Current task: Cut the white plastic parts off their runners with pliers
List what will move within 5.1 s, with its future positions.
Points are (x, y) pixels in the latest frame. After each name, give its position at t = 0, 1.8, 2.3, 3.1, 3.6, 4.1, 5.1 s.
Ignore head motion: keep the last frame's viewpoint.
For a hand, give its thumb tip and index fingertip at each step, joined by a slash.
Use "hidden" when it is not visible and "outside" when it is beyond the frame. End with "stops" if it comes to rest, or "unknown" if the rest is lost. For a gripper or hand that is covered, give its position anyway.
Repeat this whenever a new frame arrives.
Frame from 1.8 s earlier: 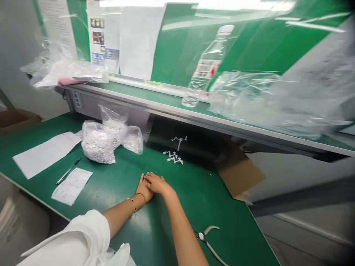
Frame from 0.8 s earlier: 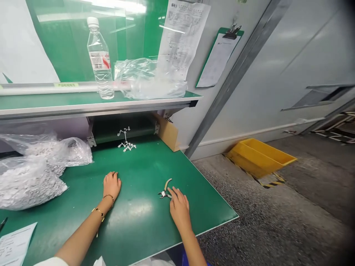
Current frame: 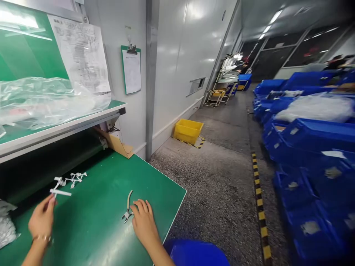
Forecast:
cutting pliers: (128, 211) (73, 209) (66, 224) (63, 230) (65, 230) (68, 227) (67, 223)
right hand: (134, 217)/(129, 206) (68, 216)/(76, 210) (65, 227)/(68, 219) (61, 234)/(65, 225) (62, 233)/(63, 226) (66, 229)/(66, 224) (64, 228)/(62, 221)

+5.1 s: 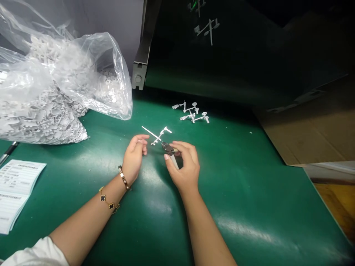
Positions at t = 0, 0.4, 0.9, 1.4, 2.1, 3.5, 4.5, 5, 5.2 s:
cutting pliers: (172, 153) (176, 151) (182, 149) (164, 160) (167, 158) (160, 156) (171, 154) (175, 150) (176, 147)
white plastic runner: (158, 136) (158, 136) (164, 143) (162, 141) (150, 133) (150, 135) (156, 130) stops
left hand: (144, 141)/(149, 138) (156, 147)/(153, 136) (155, 150)/(158, 151) (161, 148)/(161, 155) (144, 139)/(147, 148) (145, 140)/(149, 149) (140, 138)/(142, 136) (151, 140)/(148, 138) (156, 142)/(152, 138)
right hand: (167, 155)/(169, 145) (168, 153)/(169, 141) (178, 154)/(173, 141) (162, 160)/(161, 150) (163, 160)/(164, 151) (159, 157)/(156, 153) (167, 154)/(167, 150) (173, 151)/(170, 148) (172, 150)/(170, 147)

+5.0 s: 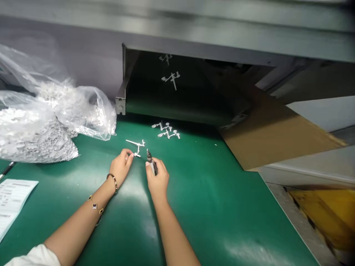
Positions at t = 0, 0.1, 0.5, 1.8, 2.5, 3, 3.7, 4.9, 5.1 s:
cutting pliers: (151, 162) (152, 160) (151, 161) (138, 169) (139, 167) (157, 159) (161, 138) (137, 161) (137, 161)
white plastic runner: (138, 146) (138, 144) (128, 153) (133, 169) (138, 172) (133, 187) stops
white plastic runner: (169, 134) (169, 134) (169, 134) (169, 134) (169, 134) (169, 134) (167, 132) (135, 146) (134, 146)
left hand: (133, 154)/(132, 153) (138, 157)/(136, 153) (119, 151)/(122, 155) (125, 153)/(127, 164) (124, 152)/(129, 161) (118, 147)/(122, 149) (124, 148)/(127, 147) (124, 148)/(125, 157) (124, 148)/(124, 157)
right hand: (149, 163)/(148, 160) (149, 162)/(148, 160) (149, 162)/(148, 159) (137, 170)/(135, 165) (141, 168)/(138, 165) (155, 162)/(158, 155) (158, 142)/(160, 136) (138, 164)/(136, 156) (139, 164)/(135, 155)

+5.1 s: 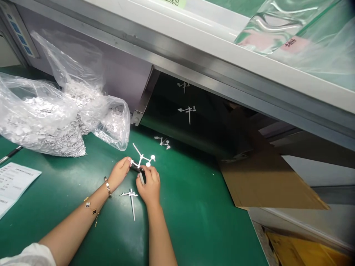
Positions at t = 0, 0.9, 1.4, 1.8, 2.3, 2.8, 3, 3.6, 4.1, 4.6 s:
cutting pliers: (140, 173) (141, 172) (140, 172) (149, 170) (147, 164) (146, 163) (145, 166) (143, 174) (142, 169) (142, 171)
white plastic runner: (141, 157) (142, 157) (141, 159) (146, 152) (144, 151) (143, 152) (139, 155) (134, 158) (134, 153) (135, 157)
left hand: (132, 158)/(129, 166) (132, 158)/(130, 168) (132, 157)/(129, 167) (130, 156)/(130, 161) (127, 154)/(127, 158) (126, 153)/(127, 152) (127, 153)/(129, 156) (130, 159)/(130, 158) (134, 157)/(134, 164) (134, 161)/(132, 167)
right hand: (141, 176)/(140, 167) (143, 174)/(140, 168) (143, 175)/(139, 170) (148, 172)/(148, 166) (146, 169)/(148, 158) (146, 168)/(147, 159) (145, 169)/(144, 160) (141, 174)/(138, 168) (141, 171)/(139, 163) (143, 174)/(138, 166)

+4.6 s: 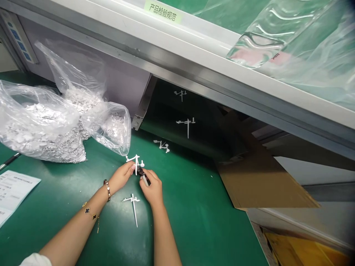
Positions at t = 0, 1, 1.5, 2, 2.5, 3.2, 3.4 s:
cutting pliers: (143, 176) (141, 177) (150, 173) (136, 175) (141, 172) (136, 180) (135, 181)
white plastic runner: (136, 161) (138, 161) (144, 160) (140, 160) (141, 158) (135, 165) (133, 166)
left hand: (135, 165)/(133, 172) (135, 167)/(137, 172) (132, 159)/(130, 169) (130, 163)/(134, 159) (128, 160)/(132, 160) (129, 162)/(130, 159) (130, 163)/(130, 164)
right hand: (144, 179)/(139, 170) (144, 182)/(139, 176) (149, 176)/(148, 169) (138, 181)/(135, 174) (143, 178)/(141, 170) (139, 184)/(133, 175) (138, 185)/(132, 176)

